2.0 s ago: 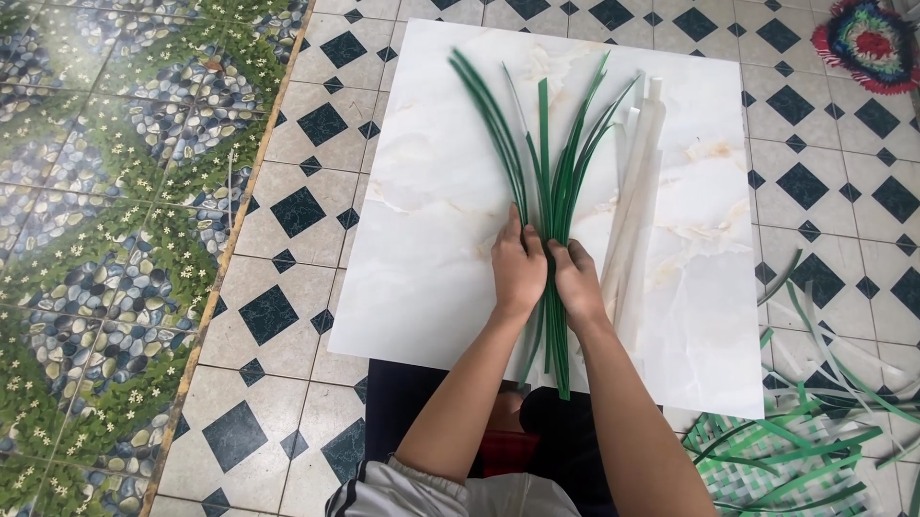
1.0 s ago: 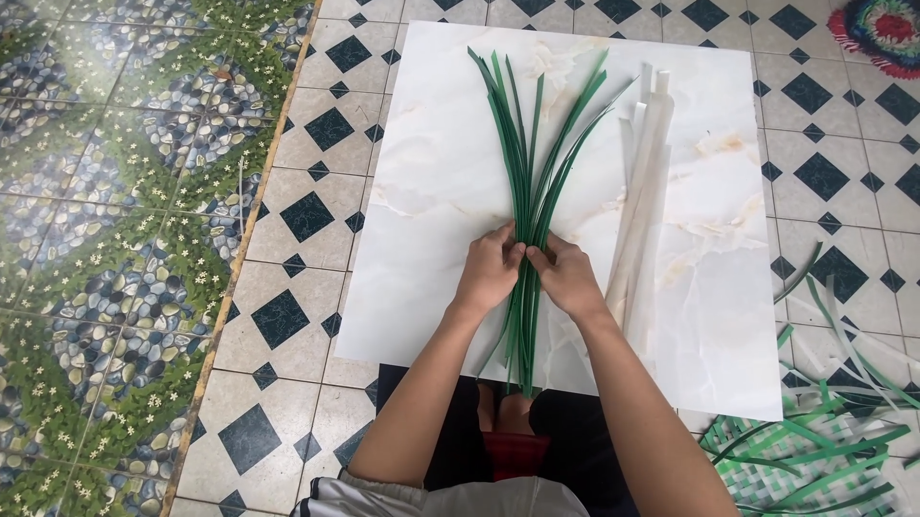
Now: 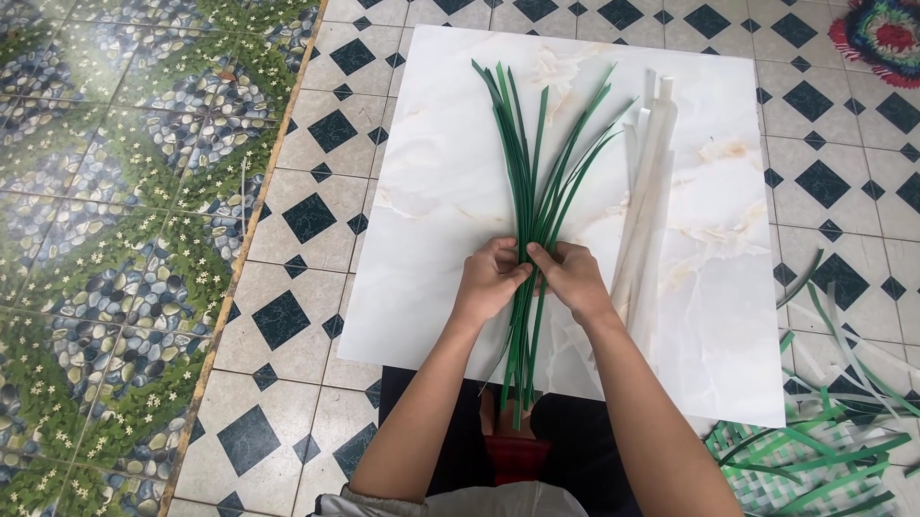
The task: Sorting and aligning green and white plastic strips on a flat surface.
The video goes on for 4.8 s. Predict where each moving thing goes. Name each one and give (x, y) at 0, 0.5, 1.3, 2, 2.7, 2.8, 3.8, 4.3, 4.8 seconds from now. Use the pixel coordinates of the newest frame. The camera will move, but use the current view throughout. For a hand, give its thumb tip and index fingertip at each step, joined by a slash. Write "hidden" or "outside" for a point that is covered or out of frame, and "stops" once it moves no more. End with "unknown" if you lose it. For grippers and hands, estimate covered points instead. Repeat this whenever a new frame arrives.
bundle of green plastic strips: (532, 241) (534, 245) (535, 246) (537, 246) (547, 240) (552, 240) (561, 244) (558, 235) (573, 245)
left hand: (532, 268)/(517, 245) (535, 269)/(520, 246) (541, 269)/(521, 243) (530, 272)/(516, 239) (534, 270)/(528, 241) (537, 269)/(534, 243) (555, 285)/(547, 261) (549, 335)/(536, 314) (535, 327)/(527, 342)
right hand: (533, 245)/(533, 265) (528, 252)/(541, 275) (538, 241)/(534, 260) (541, 251)/(540, 257) (550, 251)/(545, 253) (553, 254)/(547, 256) (540, 252)/(540, 262) (534, 242)/(529, 252) (533, 263)/(521, 278)

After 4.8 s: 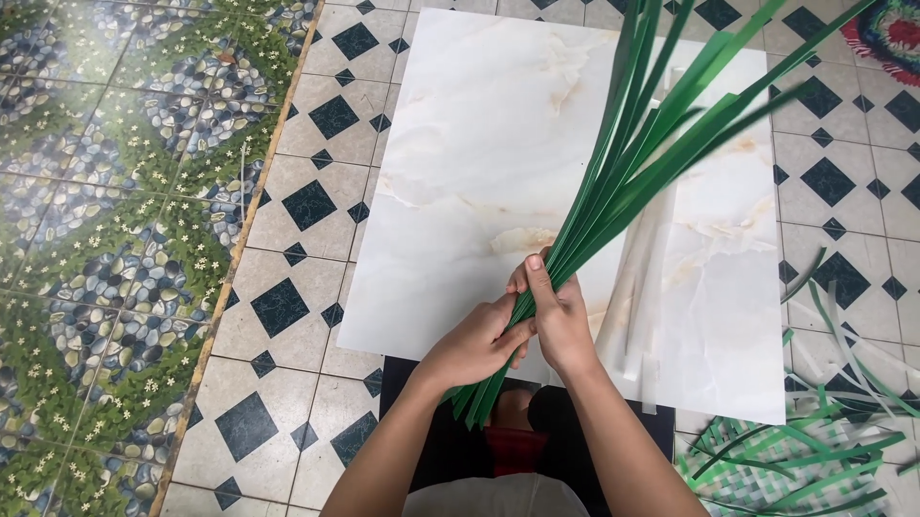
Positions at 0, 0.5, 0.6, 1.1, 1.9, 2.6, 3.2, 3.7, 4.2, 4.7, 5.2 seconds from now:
bundle of green plastic strips: (582, 237) (588, 246) (585, 251) (596, 252) (621, 242) (639, 230) (655, 228) (701, 259) (719, 222) (597, 194) (562, 224)
left hand: (541, 320)/(532, 335) (519, 324)/(506, 346) (520, 336)/(507, 353) (518, 352)/(504, 360) (532, 336)/(522, 358) (541, 335)/(534, 354) (549, 326)/(540, 336) (540, 346)/(512, 353) (592, 300)/(555, 308) (571, 285)/(546, 297) (564, 302)/(545, 290)
right hand: (541, 254)/(528, 270) (555, 249)/(546, 251) (551, 251)/(542, 257) (537, 267)/(528, 274) (567, 245)/(575, 290) (597, 231)/(580, 275) (615, 226)/(593, 280) (660, 241)/(642, 295) (668, 190)/(654, 248) (531, 184)/(538, 229) (516, 222)/(525, 266)

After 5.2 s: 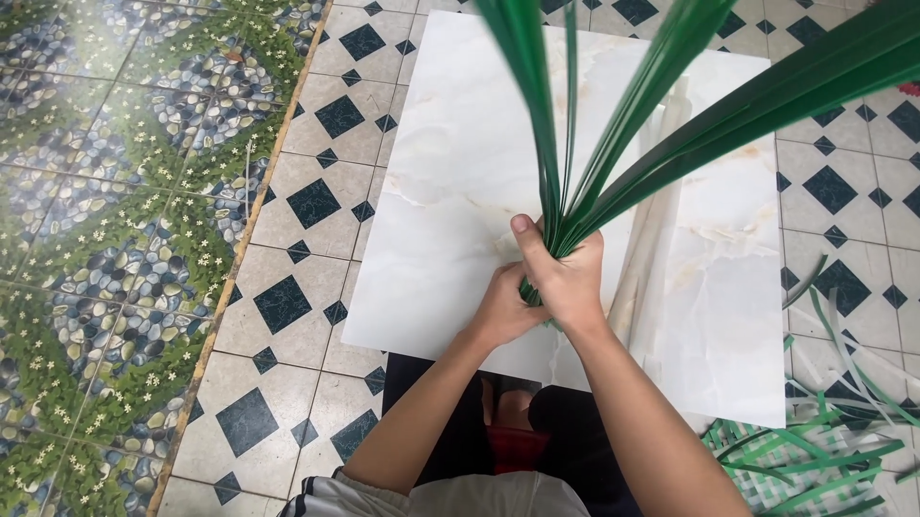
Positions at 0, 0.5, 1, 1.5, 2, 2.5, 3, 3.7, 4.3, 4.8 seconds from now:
bundle of green plastic strips: (566, 223) (565, 208) (530, 228) (509, 230) (513, 219) (506, 214) (507, 217) (510, 219) (510, 209) (511, 209)
left hand: (567, 300)/(549, 288) (567, 297)/(563, 318) (531, 322)/(530, 335) (518, 303)/(515, 314) (509, 287)/(496, 299) (493, 286)/(482, 266) (514, 296)/(477, 242) (506, 263)/(479, 231) (511, 260)/(480, 221) (494, 246)/(482, 244)
right hand: (522, 219)/(530, 263) (535, 201)/(533, 236) (512, 229)/(505, 262) (527, 238)/(527, 246) (555, 263)/(547, 262) (528, 275)/(529, 251) (524, 281)/(521, 246) (527, 278)/(527, 254) (517, 292)/(534, 249) (519, 296)/(532, 246)

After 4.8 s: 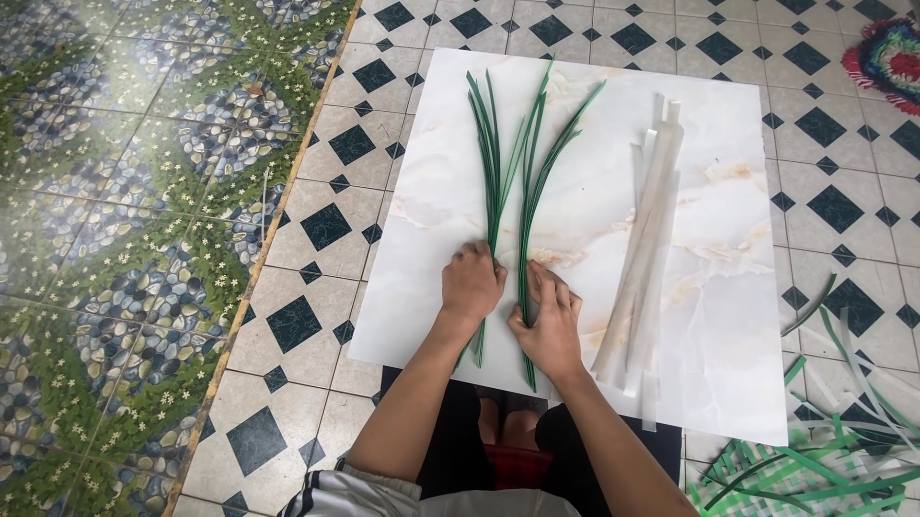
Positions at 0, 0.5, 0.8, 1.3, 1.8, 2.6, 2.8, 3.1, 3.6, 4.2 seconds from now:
single green plastic strip: hidden hidden hidden hidden hidden hidden hidden hidden (465, 216) (509, 202)
left hand: (494, 265)/(483, 263) (496, 269)/(487, 268) (493, 268)/(482, 264) (491, 261)/(482, 256) (491, 261)/(482, 255) (502, 264)/(486, 256) (501, 260)/(483, 256) (490, 258)/(481, 258) (454, 239)/(457, 248) (497, 223)/(500, 229)
right hand: (518, 313)/(529, 265) (517, 316)/(517, 276) (530, 308)/(538, 270) (530, 308)/(539, 268) (529, 308)/(536, 271) (507, 309)/(526, 272) (504, 309)/(526, 272) (508, 305)/(529, 273) (519, 298)/(540, 270) (571, 287)/(553, 271)

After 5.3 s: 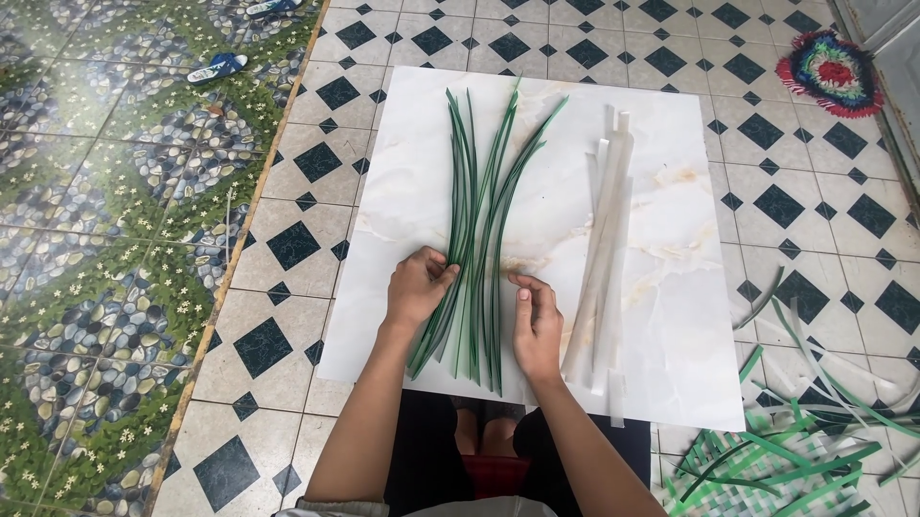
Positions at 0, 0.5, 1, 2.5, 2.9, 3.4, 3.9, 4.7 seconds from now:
left hand: (455, 268)/(444, 266) (455, 268)/(445, 266) (455, 268)/(447, 266) (455, 270)/(448, 265) (455, 270)/(449, 265) (467, 277)/(451, 266) (454, 267)/(449, 263) (465, 270)/(463, 261)
right hand: (527, 291)/(517, 279) (526, 290)/(516, 279) (530, 290)/(515, 279) (525, 291)/(514, 280) (523, 290)/(514, 280) (481, 307)/(495, 281) (503, 311)/(502, 278) (473, 311)/(493, 272)

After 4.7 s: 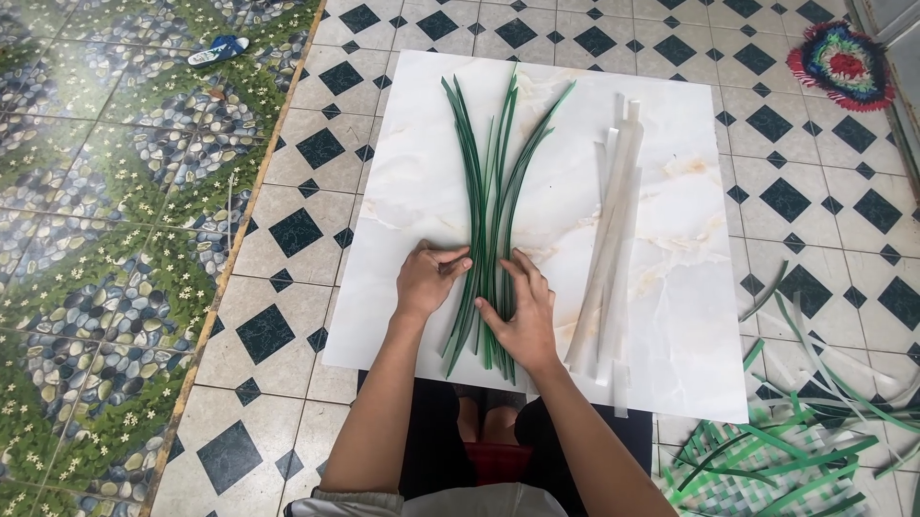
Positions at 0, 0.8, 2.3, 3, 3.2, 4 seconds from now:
right hand: (478, 301)/(499, 262) (474, 303)/(473, 269) (491, 305)/(502, 257) (513, 300)/(521, 261) (512, 300)/(521, 262) (505, 287)/(526, 253)

